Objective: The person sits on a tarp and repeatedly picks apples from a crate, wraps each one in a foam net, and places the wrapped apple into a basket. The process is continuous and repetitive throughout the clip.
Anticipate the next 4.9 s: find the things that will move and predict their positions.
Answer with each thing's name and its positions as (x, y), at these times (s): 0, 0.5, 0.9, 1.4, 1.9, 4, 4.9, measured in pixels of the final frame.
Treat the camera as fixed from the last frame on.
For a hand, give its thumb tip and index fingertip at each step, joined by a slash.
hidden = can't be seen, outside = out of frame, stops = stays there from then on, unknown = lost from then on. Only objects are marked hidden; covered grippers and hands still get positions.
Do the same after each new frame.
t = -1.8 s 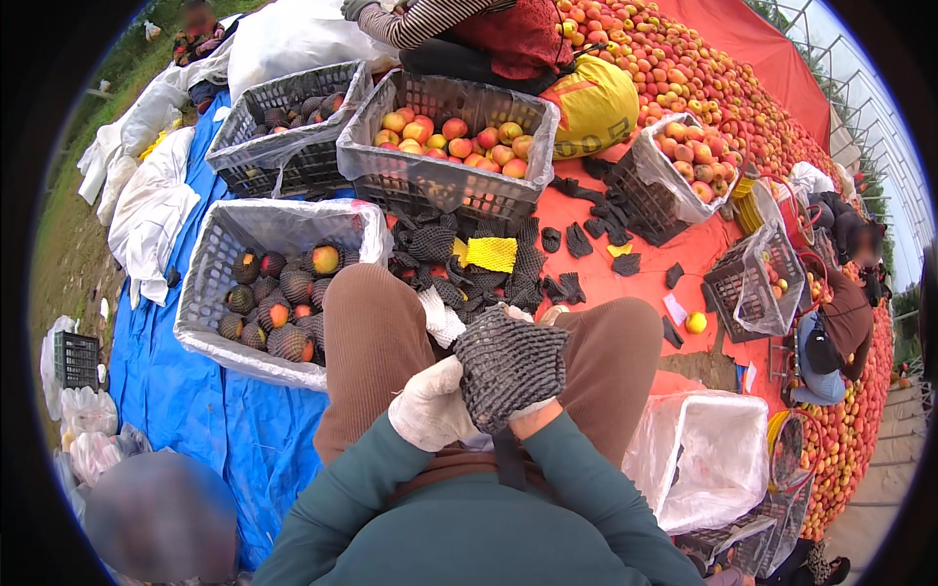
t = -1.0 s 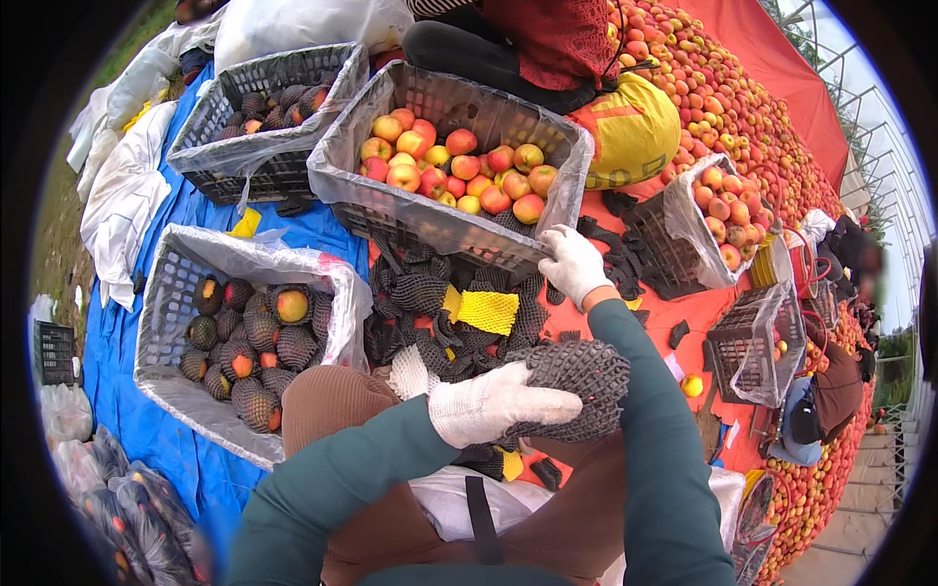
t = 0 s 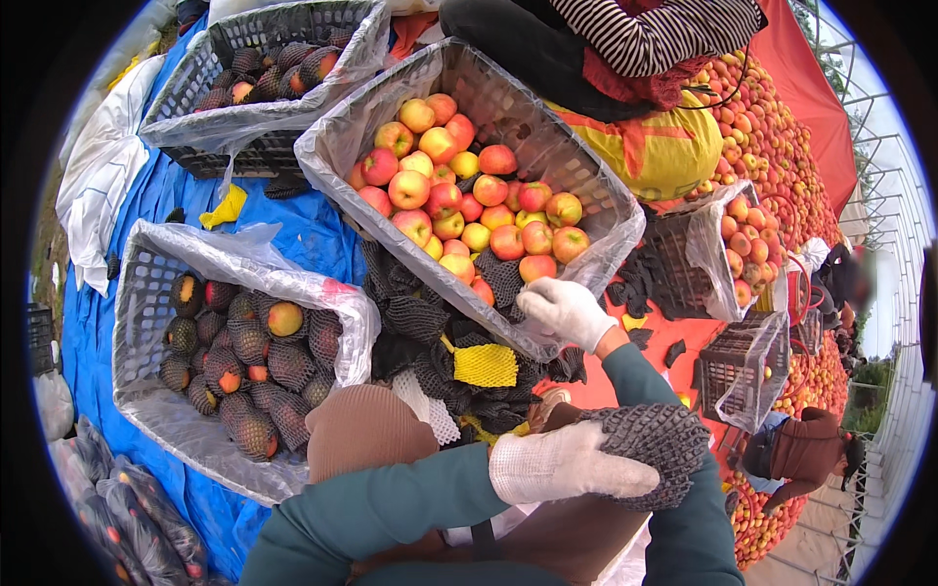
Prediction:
black foam net: (648, 454) (558, 314) (552, 331) outside (432, 581) hidden hidden
yellow-red apple: (570, 243) (575, 228) (669, 463) hidden outside hidden hidden
left hand: (656, 481)/(684, 442) (566, 381)/(589, 342) (617, 402)/(600, 296) outside (429, 585)/(398, 536) (615, 462)/(634, 438) (591, 379)/(596, 353)
right hand: (529, 303)/(536, 296) (571, 233)/(575, 211) (667, 354)/(612, 314) outside/(480, 544) outside (546, 406)/(545, 391) (537, 441)/(535, 426)

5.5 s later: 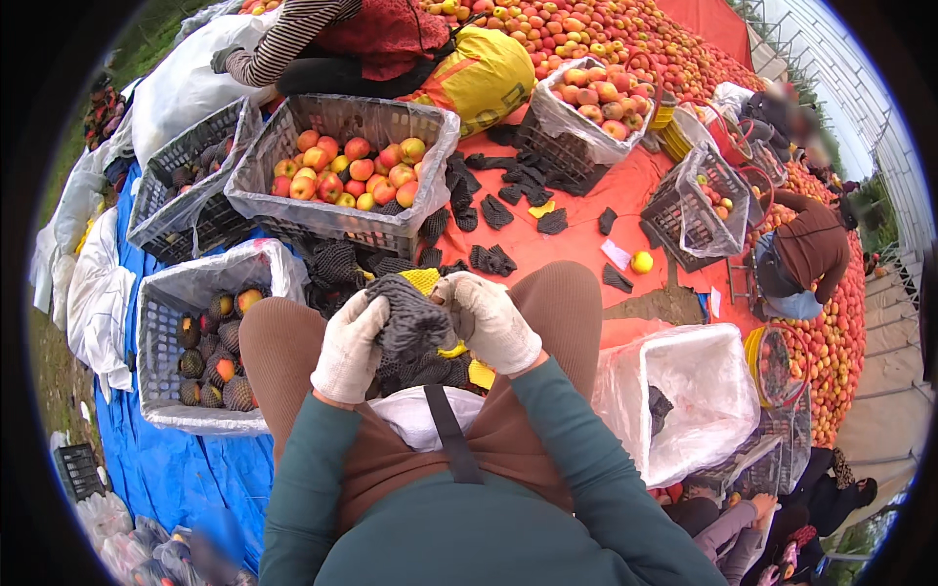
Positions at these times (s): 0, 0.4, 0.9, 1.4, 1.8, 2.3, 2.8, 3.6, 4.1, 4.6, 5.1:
black foam net: (410, 318) (410, 365) (459, 349) (467, 322) (442, 225) (404, 207) (330, 175) (371, 298) (311, 333) (232, 345) hidden
yellow-orange apple: hidden hidden hidden (407, 195) (407, 195) (413, 202) (396, 144) (343, 366) (289, 346) (229, 342) hidden
left hand: (389, 302)/(400, 288) (404, 346)/(409, 342) (391, 374)/(451, 333) (448, 329)/(472, 309) (435, 225)/(457, 218) (410, 225)/(418, 213) (379, 185)/(370, 158) (303, 368)/(357, 308) (306, 351)/(270, 304) (233, 345)/(215, 337) (246, 363)/(222, 345)
right hand: (454, 290)/(436, 286) (435, 351)/(422, 329) (475, 280)/(456, 289) (432, 268)/(417, 278) (412, 174)/(408, 175) (421, 210)/(414, 206) (415, 123)/(401, 137) (403, 384)/(381, 342) (363, 374)/(359, 366) (459, 204)/(460, 204) (485, 288)/(486, 281)

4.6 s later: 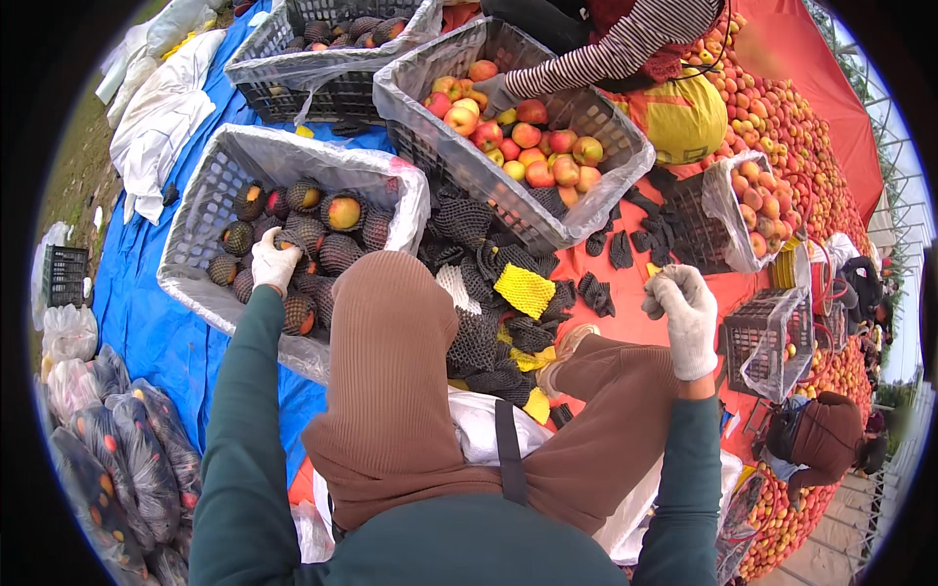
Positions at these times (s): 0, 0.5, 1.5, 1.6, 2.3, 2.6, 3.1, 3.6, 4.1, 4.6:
black foam net: hidden hidden (560, 380) (549, 401) (591, 407) (634, 365) (639, 252) (545, 175) (574, 223) (556, 456)
pale red apple: hidden hidden hidden hidden hidden hidden (563, 170) (569, 153) (600, 262) (525, 529)
left hand: (294, 252)/(275, 231) (301, 277)/(280, 244) (555, 374)/(569, 348) (554, 385)/(561, 356) (574, 452)/(593, 411) (638, 354)/(652, 345) (645, 267)/(658, 229) (575, 206)/(583, 180) (611, 293)/(609, 248) (488, 577)/(566, 490)
right hand: (654, 281)/(651, 279) (580, 321)/(582, 312) (568, 360)/(561, 343) (564, 369)/(560, 354) (545, 372)/(552, 356) (576, 327)/(561, 305) (564, 174)/(566, 164) (582, 135)/(570, 134) (659, 254)/(642, 222) (519, 455)/(502, 433)

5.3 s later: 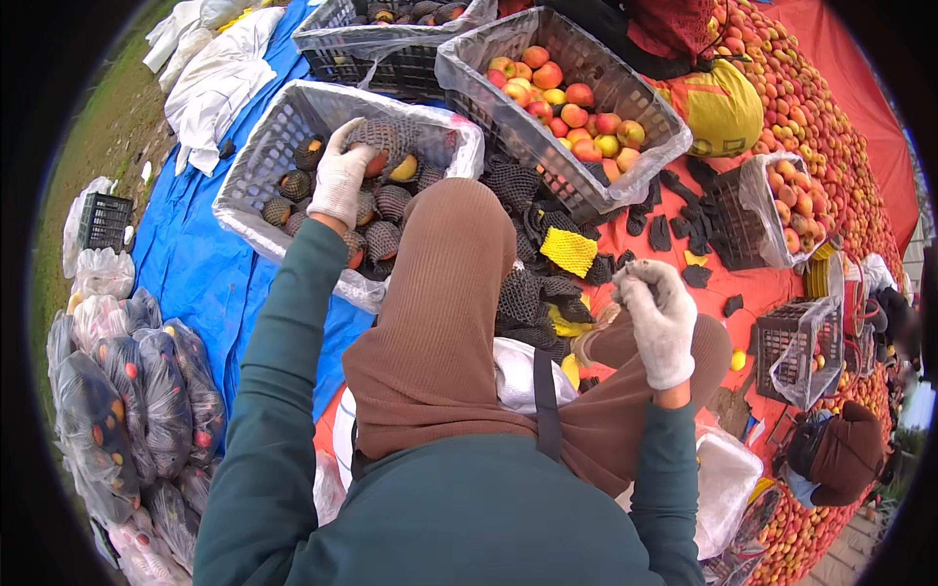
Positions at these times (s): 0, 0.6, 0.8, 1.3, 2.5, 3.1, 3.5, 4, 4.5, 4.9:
black foam net: (380, 145) (403, 173) (407, 176) hidden (404, 175) stops
pale red apple: (375, 152) (399, 168) (402, 168) hidden (402, 164) stops
black foam net: hidden hidden hidden (539, 348) (635, 222) (621, 225) (683, 232) (653, 236) (665, 191) (632, 196)
left hand: (377, 146)/(371, 122) (406, 196)/(398, 166) (411, 203)/(392, 167) (514, 75)/(527, 71) (614, 195)/(617, 199) (624, 204)/(629, 196) (643, 203)/(652, 190) (649, 222)/(662, 221) (661, 194)/(683, 199) (623, 210)/(623, 203)
right hand: (624, 286)/(624, 274) (567, 307)/(568, 289) (565, 291)/(564, 277) (558, 343)/(567, 338) (684, 239)/(675, 224) (655, 195)/(642, 183) (686, 204)/(671, 193) (610, 225)/(595, 217) (609, 129)/(607, 128) (579, 159)/(583, 148)

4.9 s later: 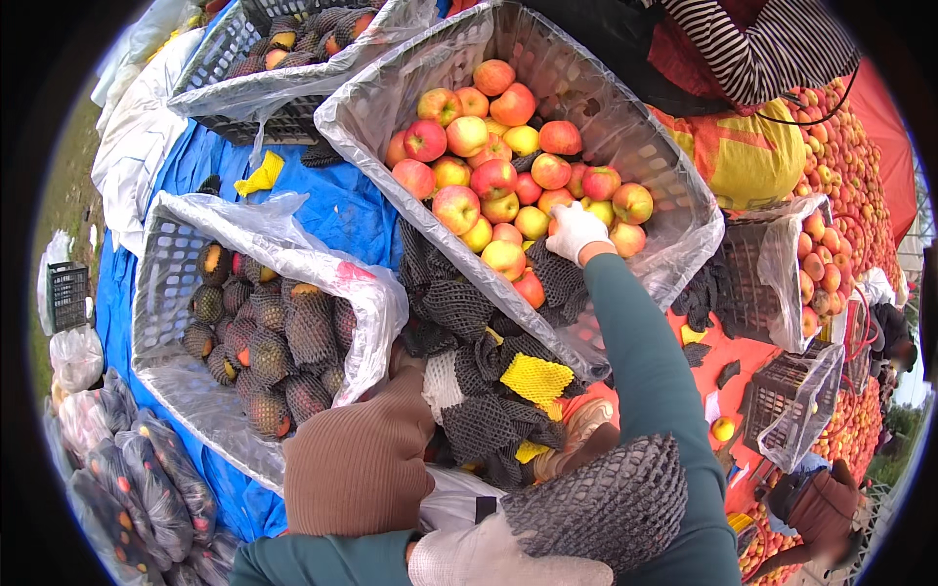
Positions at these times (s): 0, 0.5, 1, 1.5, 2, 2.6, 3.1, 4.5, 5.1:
black foam net: (601, 507) (537, 446) outside outside (331, 302) (329, 304) (330, 303) (325, 319) (325, 319)
red apple: (563, 227) (660, 418) outside outside (333, 292) (326, 301) (328, 300) (328, 313) (328, 313)
black foam net: hidden hidden hidden hidden hidden hidden (565, 365) (598, 549) (663, 523)
left hand: (564, 583)/(589, 496) (592, 500)/(627, 461) outside outside (337, 296)/(315, 256) (346, 306)/(322, 271) (345, 309)/(322, 268) (531, 554)/(545, 540) outside/(650, 562)
right hand: (553, 236)/(559, 213) (736, 434)/(705, 327) outside outside (636, 417)/(638, 411) (585, 347)/(590, 340) (568, 364)/(572, 353) (581, 527)/(576, 507) (538, 484)/(523, 463)

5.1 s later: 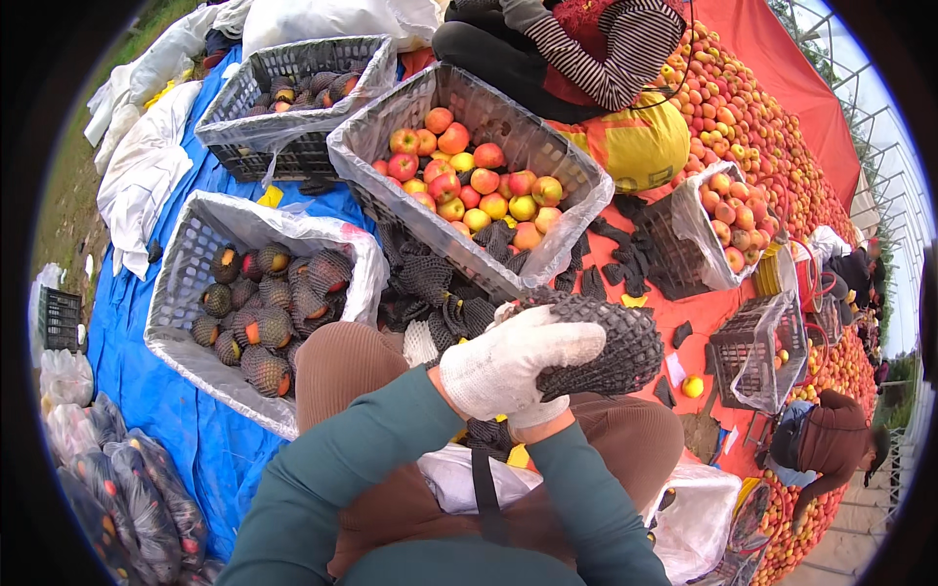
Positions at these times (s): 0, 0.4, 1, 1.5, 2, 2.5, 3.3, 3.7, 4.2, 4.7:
black foam net: (601, 346) (570, 303) (539, 304) (498, 232) (506, 432) outside hidden outside (506, 460) (488, 500)
red and yellow apple: hidden hidden (536, 196) (562, 244) (557, 437) outside outside outside (502, 551) (456, 539)
left hand: (572, 389)/(593, 355) (552, 335)/(576, 310) (537, 344)/(550, 350) (562, 288)/(535, 200) (562, 511)/(571, 411) outside unknown
right hand: (494, 352)/(482, 347) (541, 193)/(542, 186) (533, 199)/(545, 180) (581, 225)/(554, 215) (639, 414)/(587, 393) outside outside outside (454, 494)/(454, 461) (532, 492)/(536, 481)

